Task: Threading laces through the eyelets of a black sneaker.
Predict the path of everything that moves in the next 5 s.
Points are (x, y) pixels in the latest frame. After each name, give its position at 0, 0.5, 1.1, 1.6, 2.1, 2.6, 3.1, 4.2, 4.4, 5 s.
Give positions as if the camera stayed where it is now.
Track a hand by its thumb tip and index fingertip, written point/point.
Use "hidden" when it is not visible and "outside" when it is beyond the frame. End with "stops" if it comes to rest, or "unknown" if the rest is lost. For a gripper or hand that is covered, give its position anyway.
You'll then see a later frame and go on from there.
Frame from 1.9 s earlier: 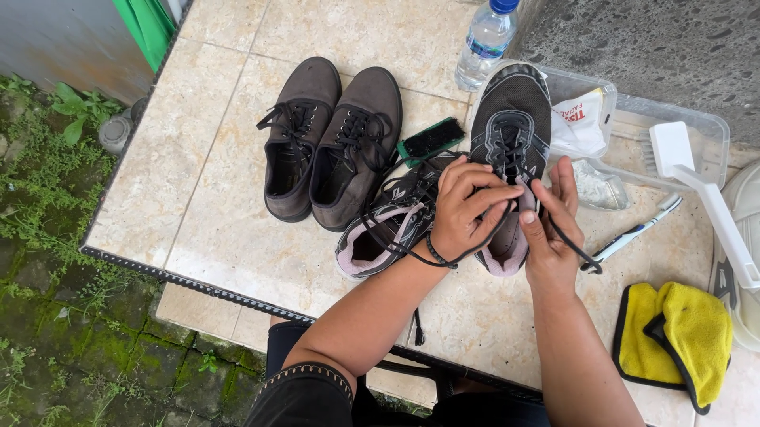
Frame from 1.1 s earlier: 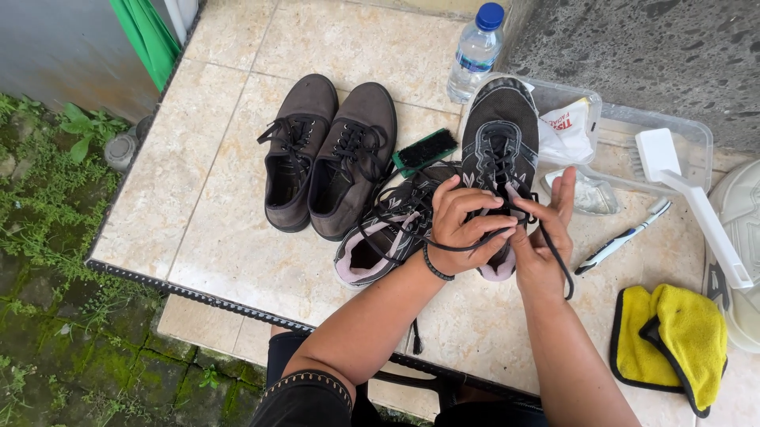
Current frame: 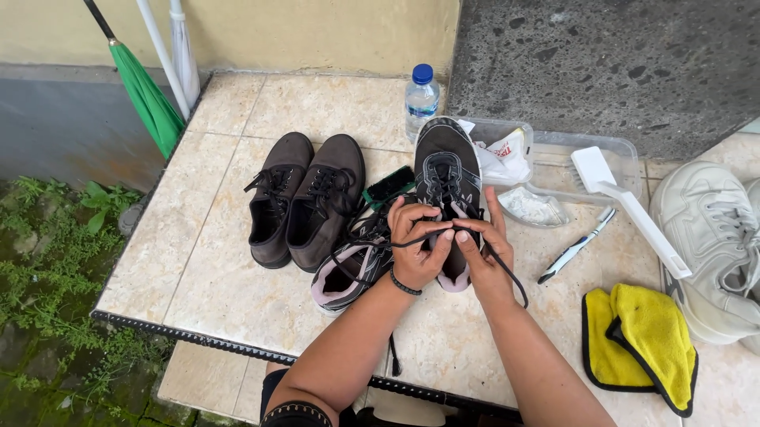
black shoelace: (457, 228) (455, 231) (453, 231) (455, 231) (455, 231) (466, 210) (462, 210) stops
left hand: (450, 228)/(451, 226) (450, 233)/(450, 228) (427, 229)/(435, 225) (431, 227)/(440, 224) (444, 229)/(452, 224) (362, 215)/(361, 199) (391, 206)/(399, 191) (437, 207)/(433, 199) (434, 208)/(439, 203) (450, 214)/(447, 208)
right hand: (461, 230)/(456, 219) (455, 234)/(451, 225) (455, 235)/(451, 228) (453, 239)/(453, 223) (457, 232)/(454, 227) (456, 234)/(481, 217) (461, 225)/(470, 206) (464, 224)/(467, 206) (465, 222)/(467, 206) (481, 220)/(477, 215)

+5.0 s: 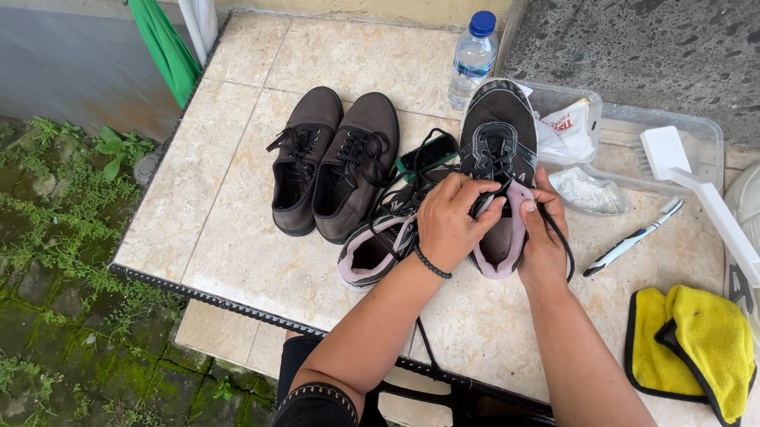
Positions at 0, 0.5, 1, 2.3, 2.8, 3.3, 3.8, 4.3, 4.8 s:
left hand: (498, 195)/(496, 188) (507, 203)/(504, 205) (504, 200)/(503, 202) (496, 202)/(503, 198) stops

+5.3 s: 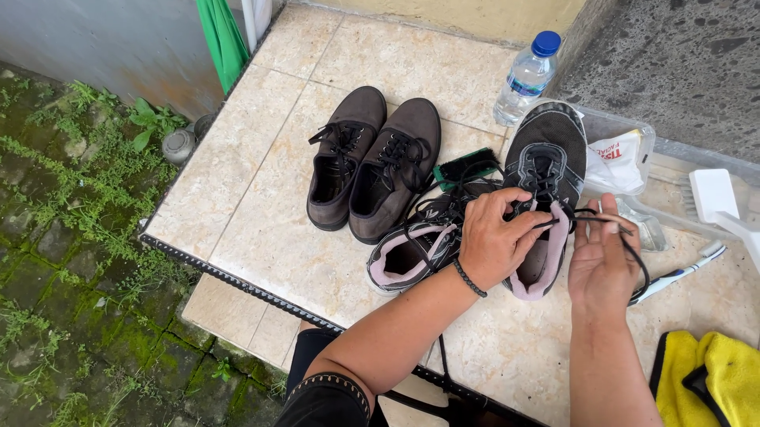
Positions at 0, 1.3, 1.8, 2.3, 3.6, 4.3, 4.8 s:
left hand: (537, 221)/(548, 218) (519, 219)/(469, 220) (526, 218)/(495, 190) (533, 219)/(515, 184) (533, 219)/(528, 193) (534, 218)/(534, 196) (532, 219)/(530, 190)
right hand: (610, 226)/(613, 223) (586, 226)/(578, 222) (599, 228)/(601, 228) (569, 230)/(562, 219) (565, 231)/(561, 219) (574, 231)/(568, 224) (579, 229)/(574, 220)

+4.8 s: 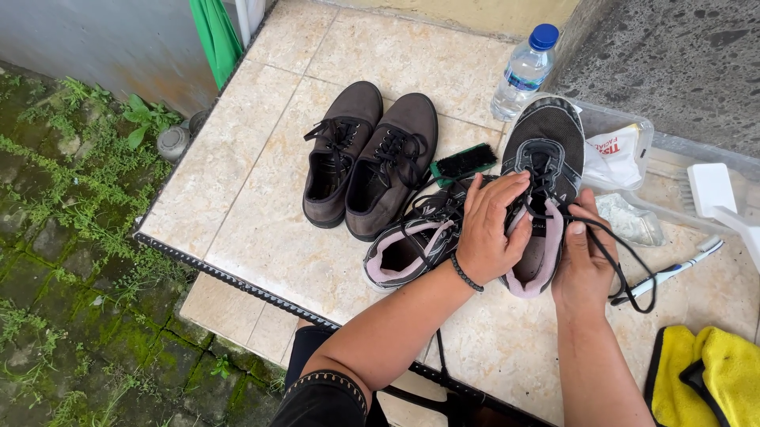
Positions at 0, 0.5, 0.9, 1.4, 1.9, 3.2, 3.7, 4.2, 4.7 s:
left hand: (530, 211)/(528, 182) (531, 211)/(531, 184) (528, 212)/(525, 186) (526, 210)/(525, 184) (524, 211)/(523, 184) (519, 207)/(526, 185) (548, 234)/(545, 191) (562, 235)/(561, 194) (554, 229)/(559, 199)
right hand: (577, 222)/(572, 213) (572, 224)/(565, 218) (578, 226)/(577, 208) (583, 224)/(582, 212) (578, 225)/(577, 218) (588, 223)/(590, 206) (574, 222)/(570, 217) (569, 222)/(565, 219) (569, 221)/(561, 218)

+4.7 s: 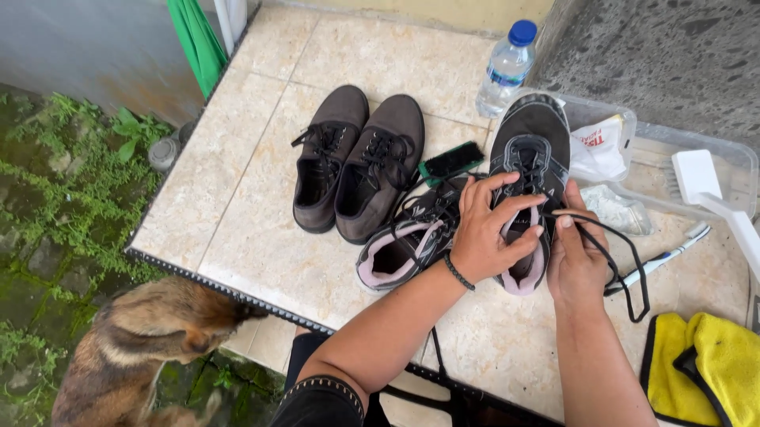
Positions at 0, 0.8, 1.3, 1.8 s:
black shoelace: (570, 216) (586, 218) (593, 216) (599, 214)
left hand: (541, 227)/(544, 197) (527, 231)/(534, 216) stops

